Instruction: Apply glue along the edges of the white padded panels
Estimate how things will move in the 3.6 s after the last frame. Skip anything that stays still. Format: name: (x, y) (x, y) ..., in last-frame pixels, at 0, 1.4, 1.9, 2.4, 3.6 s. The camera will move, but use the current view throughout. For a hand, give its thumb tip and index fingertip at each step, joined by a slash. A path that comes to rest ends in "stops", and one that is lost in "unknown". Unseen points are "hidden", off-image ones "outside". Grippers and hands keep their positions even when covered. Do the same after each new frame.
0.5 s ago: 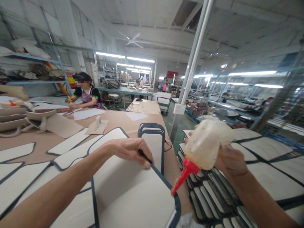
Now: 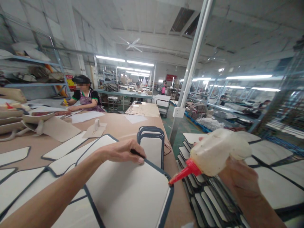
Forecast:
glue bottle with red nozzle: (214, 154) (212, 163) (212, 165) (212, 166) (206, 155)
white padded panel with dark edge: (128, 193) (116, 189) (112, 189) (116, 183) (138, 172)
left hand: (146, 163)/(141, 169) (138, 153)/(134, 159) (136, 153)/(131, 158) (130, 149)/(128, 153) (134, 149)/(134, 154)
right hand: (227, 155)/(218, 134) (219, 164)/(213, 143) unknown

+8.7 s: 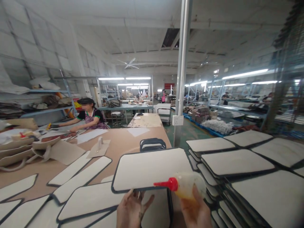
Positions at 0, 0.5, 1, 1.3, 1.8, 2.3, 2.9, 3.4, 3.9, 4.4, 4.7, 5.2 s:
glue bottle with red nozzle: (186, 186) (185, 186) (198, 172) (209, 161) (200, 159) (206, 171) (209, 175) (216, 179) (208, 179) (199, 179) (194, 182) (191, 188)
white padded panel with dark edge: (152, 170) (156, 169) (135, 187) (115, 206) (103, 217) (104, 214) (102, 212) (119, 201) (131, 199) (130, 199) (127, 203) (124, 207)
left hand: (134, 186)/(135, 185) (133, 178)/(130, 164) (138, 168)/(142, 154) (119, 180)/(131, 166) (111, 186)/(126, 173) (110, 182)/(124, 167) (108, 180)/(120, 165) (114, 180)/(123, 165) (124, 181)/(128, 168) (121, 184)/(127, 169) stops

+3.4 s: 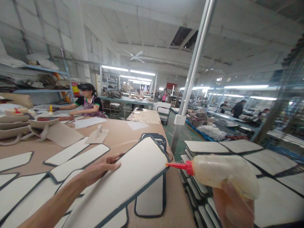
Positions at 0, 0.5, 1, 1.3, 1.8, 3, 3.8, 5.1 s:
glue bottle with red nozzle: (219, 172) (212, 172) (203, 172) (198, 174) (194, 178) (185, 190) (187, 193) (186, 165)
white padded panel with dark edge: (124, 184) (134, 184) (134, 184) (131, 186) (128, 189) (128, 185) (125, 182) (131, 182)
left hand: (122, 165)/(128, 153) (130, 166)/(131, 156) (127, 169)/(131, 157) (126, 170)/(130, 158) (126, 168)/(129, 157) (126, 161)/(128, 152) (123, 160)/(125, 150) (129, 159)/(131, 151)
right hand: (220, 176)/(231, 164) (212, 174)/(224, 161) (206, 172)/(213, 160) (200, 174)/(206, 161) (196, 178)/(201, 164) (188, 195)/(186, 172) (191, 192)/(187, 170) (189, 165)/(189, 149)

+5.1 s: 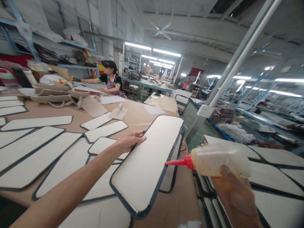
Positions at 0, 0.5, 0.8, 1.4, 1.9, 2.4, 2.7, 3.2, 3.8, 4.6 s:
glue bottle with red nozzle: (216, 160) (216, 177) (212, 179) (204, 183) (206, 183) (216, 148) (218, 147) (222, 155) (201, 174) (199, 156)
white padded panel with dark edge: (150, 160) (150, 159) (149, 157) (148, 156) (147, 154) (152, 157) (156, 157) (163, 153) (160, 149) (161, 153)
left hand: (150, 139)/(150, 132) (151, 139)/(151, 133) (149, 138)/(150, 132) (147, 137)/(148, 132) (145, 137)/(146, 131) (151, 136)/(148, 127) (156, 139)/(160, 132) (159, 142)/(159, 131) (158, 141)/(158, 129) (161, 142)/(163, 131)
right hand: (222, 162)/(223, 145) (220, 179)/(221, 158) unknown

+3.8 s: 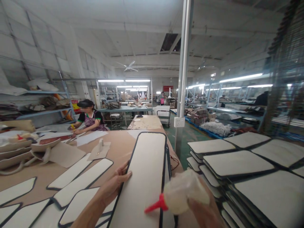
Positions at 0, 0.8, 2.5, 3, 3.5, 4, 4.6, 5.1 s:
glue bottle with red nozzle: (181, 193) (173, 175) hidden hidden hidden hidden hidden hidden
right hand: (193, 185)/(191, 165) (177, 186)/(176, 164) unknown

